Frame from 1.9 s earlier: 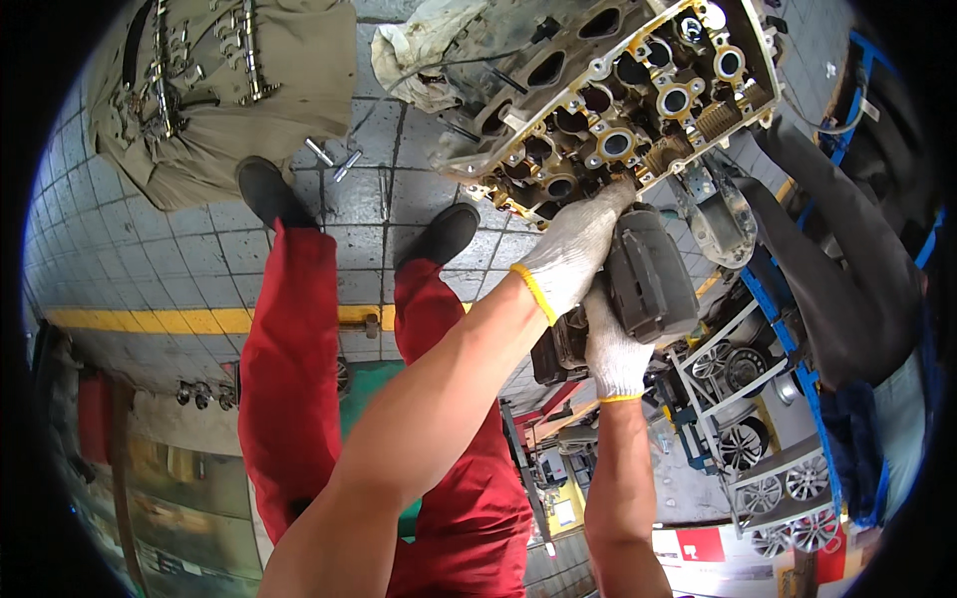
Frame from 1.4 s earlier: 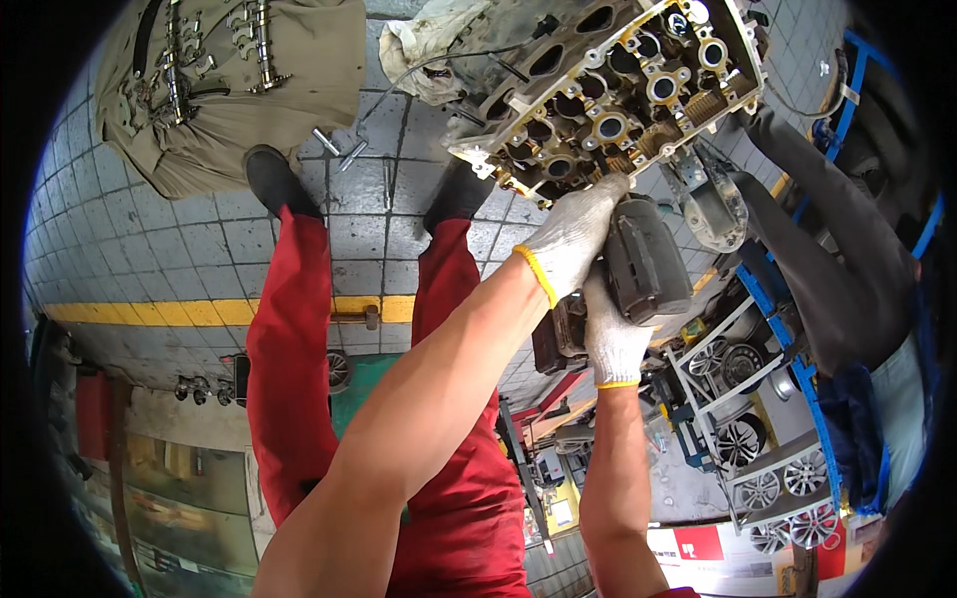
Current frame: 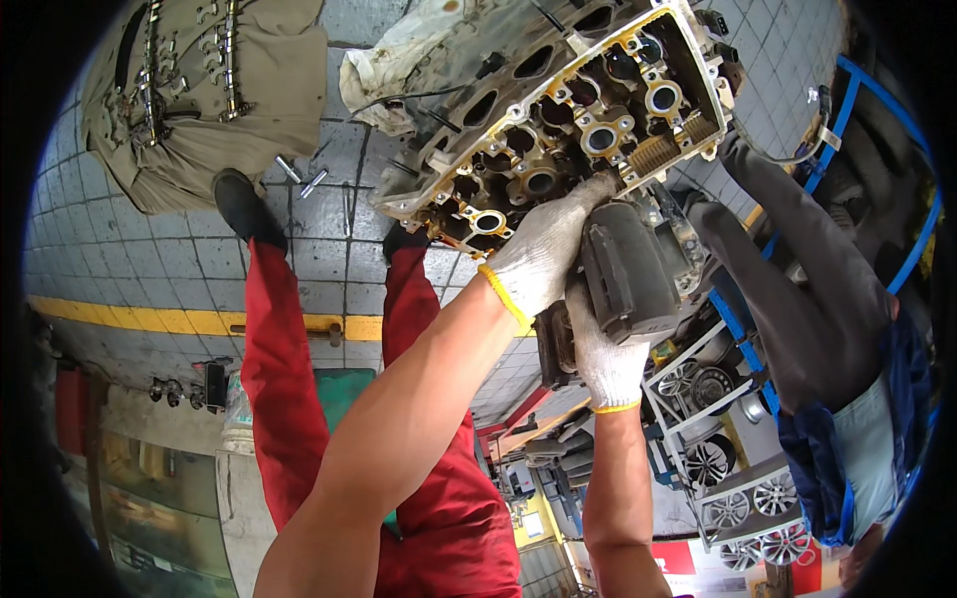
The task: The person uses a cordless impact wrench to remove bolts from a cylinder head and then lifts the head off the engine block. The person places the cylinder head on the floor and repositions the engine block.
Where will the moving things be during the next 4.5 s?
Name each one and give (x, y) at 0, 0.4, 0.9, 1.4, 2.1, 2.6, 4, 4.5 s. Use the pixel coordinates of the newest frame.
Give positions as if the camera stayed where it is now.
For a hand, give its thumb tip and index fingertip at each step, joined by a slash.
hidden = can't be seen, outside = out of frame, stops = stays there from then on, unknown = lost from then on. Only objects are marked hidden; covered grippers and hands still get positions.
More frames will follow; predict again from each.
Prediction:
black cordless impact wrench: (622, 275) (627, 277) (632, 285) (637, 307) (586, 240) (585, 244) (664, 231) (671, 192)
left hand: (603, 184)/(624, 200) (612, 183)/(624, 202) (610, 186)/(625, 208) (609, 199)/(637, 231) (539, 139)/(585, 157) (539, 148)/(576, 169) (615, 113)/(651, 141) (618, 87)/(638, 106)
right hand: (572, 291)/(595, 256) (572, 289)/(593, 257) (582, 296)/(600, 264) (578, 326)/(602, 292) (544, 278)/(565, 236) (537, 277)/(551, 243) (607, 261)/(636, 212) (616, 219)/(640, 184)

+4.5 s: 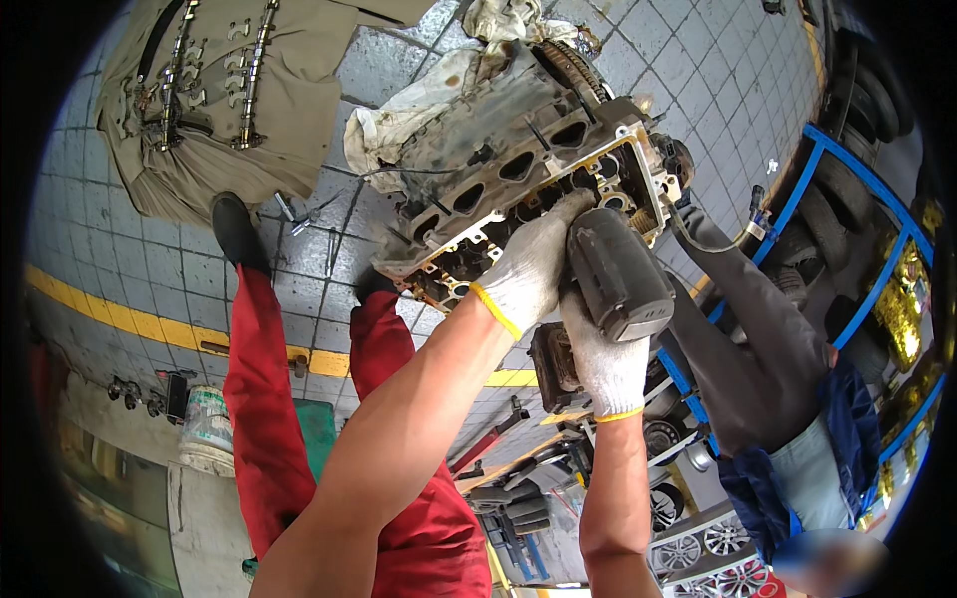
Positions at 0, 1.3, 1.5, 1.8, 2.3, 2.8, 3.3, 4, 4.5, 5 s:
black cordless impact wrench: (612, 278) (610, 297) (616, 327) (614, 351) (605, 315) (610, 311) (612, 312) (625, 340) (664, 303) (669, 285)
left hand: (581, 190)/(595, 207) (585, 205)/(601, 223) (598, 230)/(620, 256) (605, 272)/(620, 294) (594, 236)/(605, 251) (599, 232)/(613, 249) (601, 230)/(614, 251) (615, 257)/(624, 277) (656, 223)/(663, 238) (649, 208)/(664, 220)
right hand: (565, 297)/(588, 270) (569, 320)/(588, 281) (569, 343)/(591, 309) (570, 363)/(593, 332) (566, 331)/(588, 298) (566, 324)/(586, 295) (568, 322)/(589, 293) (583, 351)/(605, 323) (628, 313)/(653, 287) (630, 299)/(652, 270)

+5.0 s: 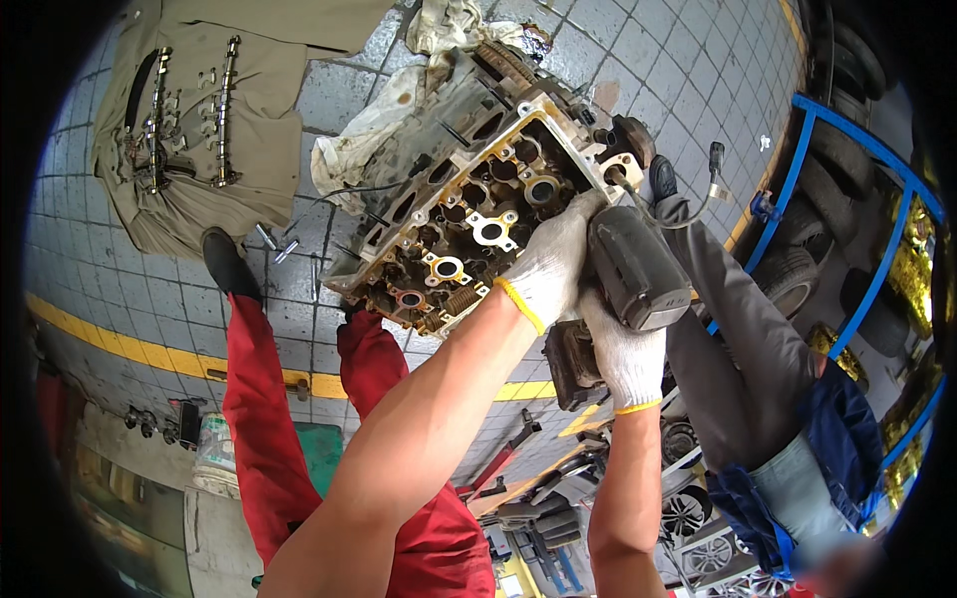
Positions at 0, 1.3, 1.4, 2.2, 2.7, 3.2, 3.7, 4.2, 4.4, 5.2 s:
black cordless impact wrench: (631, 272) (627, 275) (626, 278) (643, 295) (614, 235) (611, 230) (614, 234) (629, 243) (631, 250) (210, 457)
left hand: (598, 191)/(618, 202) (600, 188)/(618, 206) (599, 188)/(617, 206) (605, 194)/(630, 217) (564, 143)/(588, 160) (557, 137)/(580, 157) (564, 142)/(589, 157) (572, 151)/(609, 177) (585, 162)/(613, 187) (206, 481)/(183, 416)
right hand: (585, 292)/(611, 259) (584, 295)/(594, 268) (583, 295)/(594, 268) (590, 318)/(611, 282) (569, 256)/(595, 223) (569, 267)/(579, 233) (566, 263)/(578, 230) (581, 269)/(597, 232) (585, 287)/(615, 243) (231, 466)/(202, 418)

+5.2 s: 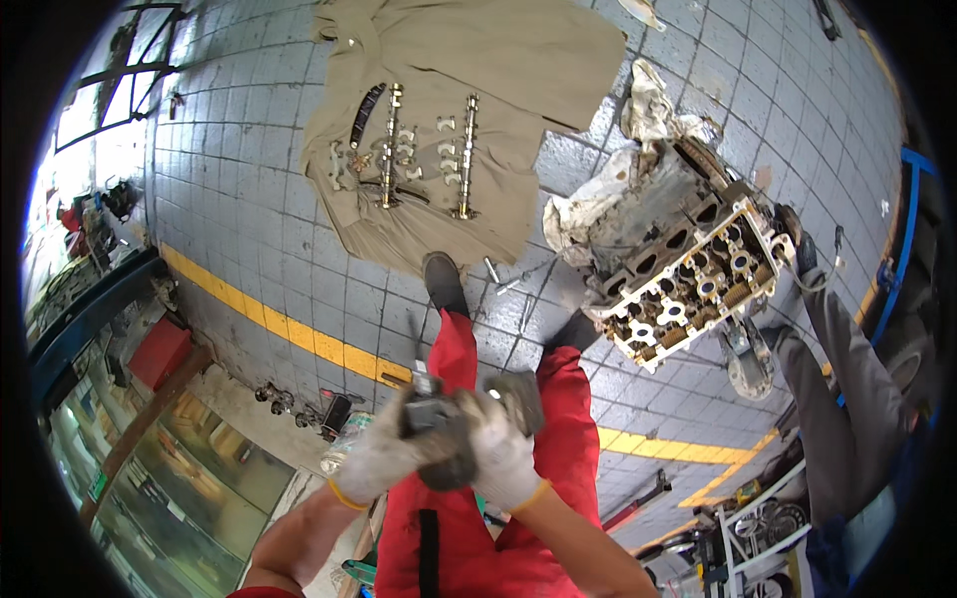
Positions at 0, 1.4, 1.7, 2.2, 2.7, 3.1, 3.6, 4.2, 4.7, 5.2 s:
black cordless impact wrench: (446, 428) (356, 281) (354, 277) (355, 287) stops
left hand: (454, 441)/(439, 387) (359, 301)/(340, 276) (352, 288)/(336, 286) (548, 262)/(560, 264) (549, 255)/(569, 260) (541, 260)/(556, 261) (530, 260)/(551, 260) (565, 279)/(589, 273) (553, 283)/(580, 284) (549, 287)/(576, 281)
right hand: (462, 439)/(461, 392) (482, 382)/(498, 359) (557, 370)/(562, 362) (784, 315)/(768, 308) (781, 269)/(767, 267) (787, 227)/(770, 227) (787, 208)/(767, 198) (805, 214)/(784, 206) (797, 206)/(778, 209) (799, 205)/(780, 212)

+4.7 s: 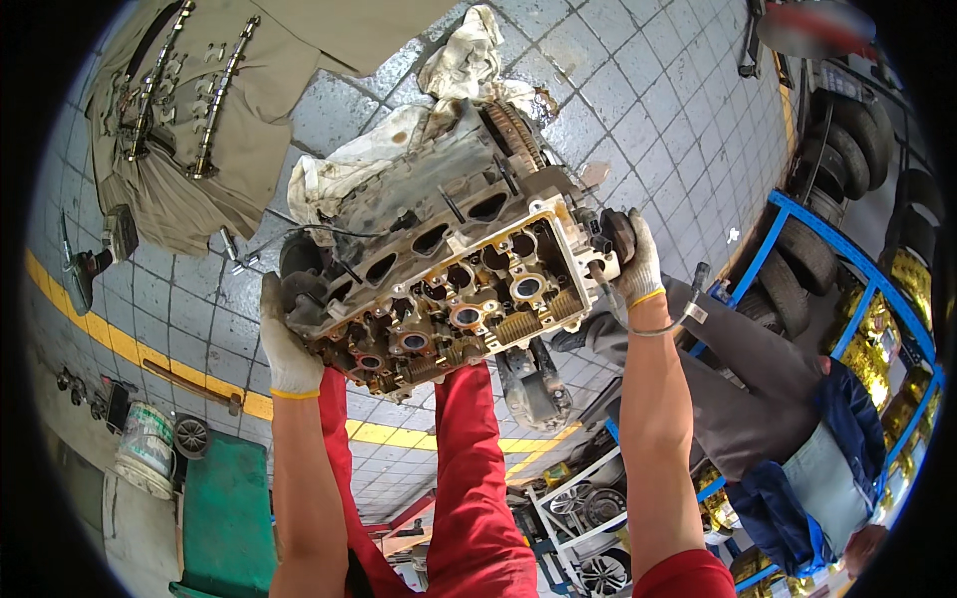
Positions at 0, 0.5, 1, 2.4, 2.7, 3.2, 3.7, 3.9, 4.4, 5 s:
metal cylinder head: (446, 302) (451, 308) (457, 309) (431, 291) (431, 296) (432, 301) (420, 304) (415, 294) (426, 287) (451, 254)
left hand: (267, 278)/(302, 280) (264, 282)/(299, 276) (278, 288)/(313, 280) (259, 254)/(283, 253) (249, 248)/(284, 254) (250, 264)/(277, 260) (236, 259)/(264, 256) (232, 250)/(255, 247) (245, 237)/(273, 239) (227, 234)/(268, 230)
right hand: (637, 214)/(609, 212) (640, 215)/(610, 216) (645, 214)/(614, 217) (615, 211)/(604, 213) (614, 219)/(605, 224) (612, 218)/(599, 222) (608, 223)/(597, 234) (607, 215)/(593, 223) (612, 217)/(596, 220) (625, 199)/(596, 203)

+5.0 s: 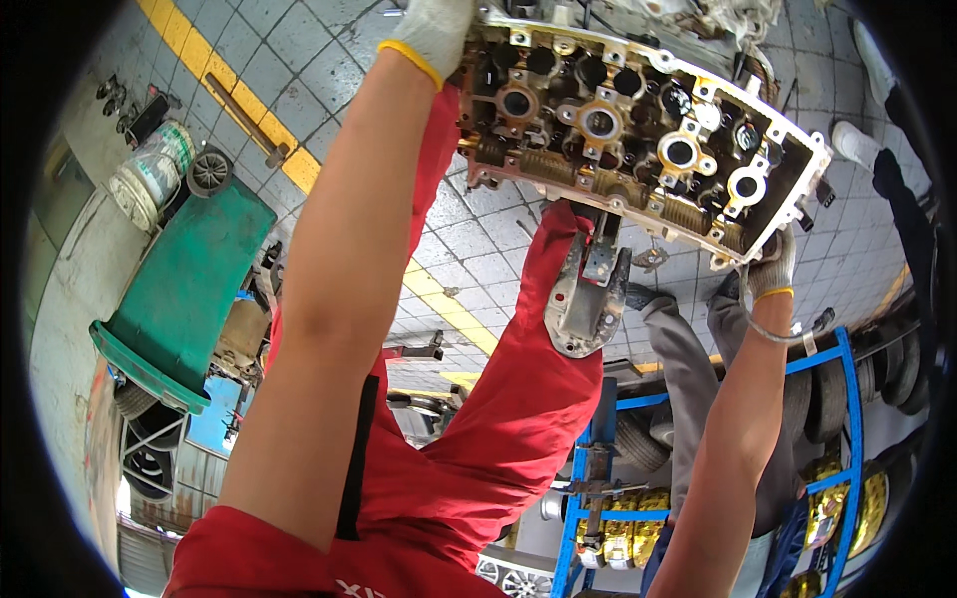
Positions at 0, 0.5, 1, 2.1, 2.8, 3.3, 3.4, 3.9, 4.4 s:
metal cylinder head: (628, 132) (629, 155) (605, 145) (613, 149) (608, 147) (607, 157) (604, 144) (609, 147) (615, 170)
left hand: outside outside outside outside outside outside outside outside outside/(518, 0)
right hand: (782, 215)/(757, 198) (776, 229)/(755, 216) (744, 227)/(732, 225) (754, 223)/(737, 212) (758, 232)/(746, 235) (759, 236)/(744, 230) (757, 230)/(742, 227) (753, 222)/(740, 218) (757, 239)/(737, 222)

